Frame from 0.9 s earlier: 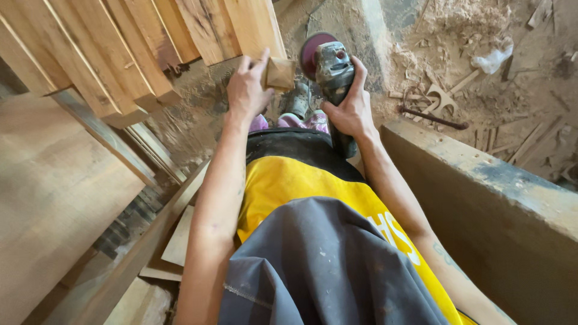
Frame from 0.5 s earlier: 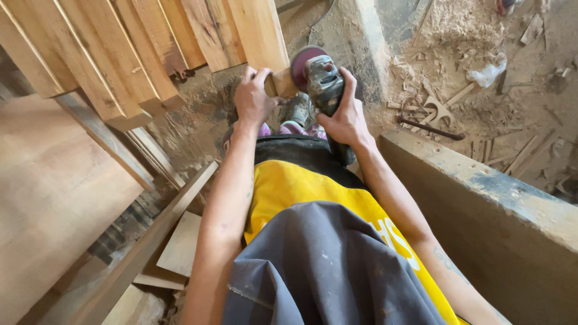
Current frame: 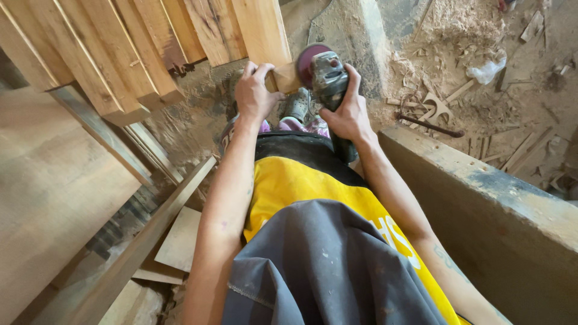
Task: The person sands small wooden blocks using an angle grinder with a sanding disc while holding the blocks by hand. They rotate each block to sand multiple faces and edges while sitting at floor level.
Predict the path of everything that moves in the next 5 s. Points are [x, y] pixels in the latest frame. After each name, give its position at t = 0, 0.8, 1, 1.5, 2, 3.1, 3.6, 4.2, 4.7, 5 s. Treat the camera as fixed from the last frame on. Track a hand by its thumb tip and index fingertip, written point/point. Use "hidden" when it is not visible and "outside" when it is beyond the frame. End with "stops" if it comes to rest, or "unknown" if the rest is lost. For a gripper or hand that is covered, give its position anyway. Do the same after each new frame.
small wooden block: [286, 79] [284, 75] [285, 72] [293, 72] [293, 71] [275, 72] [289, 72] [292, 76] [292, 74] [278, 74]
angle grinder with sanding disc: [331, 94] [356, 96] [358, 95] [340, 112] [339, 111] [344, 119] [339, 119] [341, 112] [341, 125] [346, 128]
left hand: [283, 95]/[272, 69] [269, 84]/[276, 56] [284, 88]/[275, 63] [282, 85]/[284, 63] [281, 82]/[285, 65] [276, 82]/[257, 82] [285, 91]/[281, 62] [280, 81]/[285, 64] [289, 91]/[283, 64] [283, 84]/[260, 83]
right hand: [323, 110]/[350, 63] [346, 104]/[364, 70] [359, 95]/[359, 76] [342, 101]/[331, 92] [340, 99]/[325, 103] [342, 110]/[336, 100] [338, 108]/[331, 98] [340, 99]/[329, 94] [337, 113]/[329, 107] [344, 117]/[337, 108]

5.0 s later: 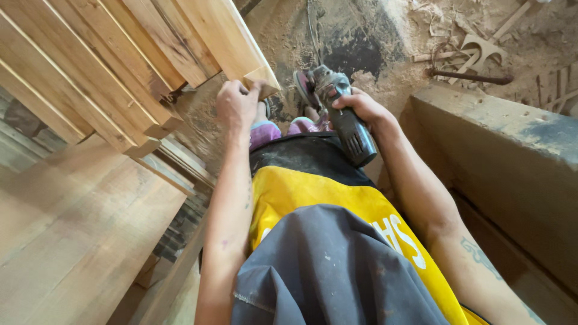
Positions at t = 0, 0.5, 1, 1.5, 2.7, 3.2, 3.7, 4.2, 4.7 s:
small wooden block: [259, 79] [265, 73] [269, 77] [266, 77] [268, 83] [270, 83] [260, 72] [284, 67] [323, 1]
angle grinder with sanding disc: [343, 114] [333, 108] [327, 101] [330, 105] [326, 111] [324, 102] [345, 108] [379, 99] [424, 80]
left hand: [266, 87]/[245, 93] [266, 92]/[252, 68] [266, 94]/[258, 75] [266, 94]/[256, 73] [265, 98]/[258, 75] [264, 96]/[258, 75] [271, 86]/[255, 75] [276, 88]/[279, 47] [303, 12]/[334, 4]
right hand: [336, 104]/[330, 94] [328, 97]/[320, 88] [321, 89]/[313, 82] [321, 93]/[317, 98] [321, 98]/[313, 99] [316, 91]/[310, 92] [342, 96]/[338, 89] [384, 83]/[368, 86] [433, 65]/[415, 62]

